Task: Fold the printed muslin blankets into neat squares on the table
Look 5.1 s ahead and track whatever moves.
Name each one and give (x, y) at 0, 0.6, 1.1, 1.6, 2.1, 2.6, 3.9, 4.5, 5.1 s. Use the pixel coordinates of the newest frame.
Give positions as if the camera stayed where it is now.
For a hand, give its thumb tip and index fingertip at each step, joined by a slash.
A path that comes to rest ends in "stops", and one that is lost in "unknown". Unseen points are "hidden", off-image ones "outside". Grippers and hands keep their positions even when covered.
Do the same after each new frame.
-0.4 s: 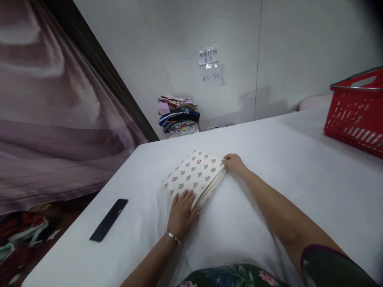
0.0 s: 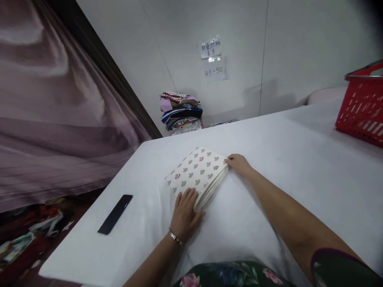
mushroom-print muslin blanket: (197, 173) (198, 176) (197, 177) (196, 175) (194, 168) (183, 169) (221, 193) stops
left hand: (201, 212)/(199, 193) (189, 216)/(192, 201) (190, 212)/(198, 201) (182, 208)/(188, 194) (167, 186)/(164, 172) (141, 164)/(129, 144) (183, 170)/(185, 171) (190, 168)/(187, 164) (196, 167)/(196, 168)
right hand: (226, 160)/(227, 162) (226, 161)/(228, 164) (224, 161)/(228, 167) (224, 162)/(228, 165) (221, 154)/(219, 152) (229, 155)/(222, 139) (226, 159)/(228, 158) (227, 158)/(226, 155) (224, 160)/(221, 158)

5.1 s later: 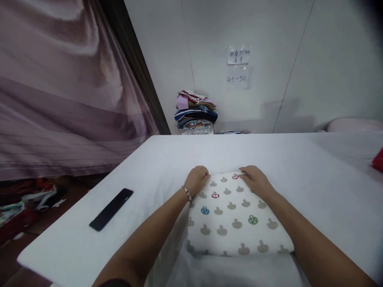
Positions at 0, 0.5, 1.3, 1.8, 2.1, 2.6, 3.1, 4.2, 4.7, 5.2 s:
mushroom-print muslin blanket: (235, 215) (234, 215) (232, 215) (229, 218) (229, 218) (231, 213) (232, 216) (215, 214) stops
left hand: (209, 177)/(209, 177) (210, 176)/(211, 177) (210, 175)/(209, 177) (218, 181)/(216, 171) (224, 199)/(214, 181) (196, 192)/(191, 183) (199, 200)/(199, 204) (189, 208)/(182, 192) stops
right hand: (243, 175)/(239, 172) (242, 174)/(241, 176) (234, 184)/(230, 171) (223, 196)/(222, 180) (230, 191)/(232, 176) (259, 192)/(260, 180) (265, 204)/(269, 195) (237, 229)/(238, 207) (224, 227)/(226, 202) (223, 196)/(227, 179)

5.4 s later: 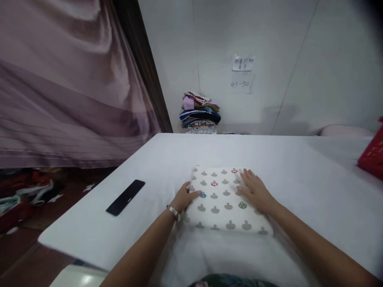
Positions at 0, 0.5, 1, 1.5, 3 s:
mushroom-print muslin blanket: (223, 200) (220, 194) (219, 198) (216, 197) (209, 197)
left hand: (202, 190)/(193, 182) (204, 183)/(205, 183) (203, 191)/(200, 181) (197, 178)/(198, 171) (188, 203)/(194, 206)
right hand: (238, 190)/(237, 176) (244, 235)/(230, 212) (248, 216)/(242, 195) (252, 197)/(252, 187) (218, 170)/(217, 174)

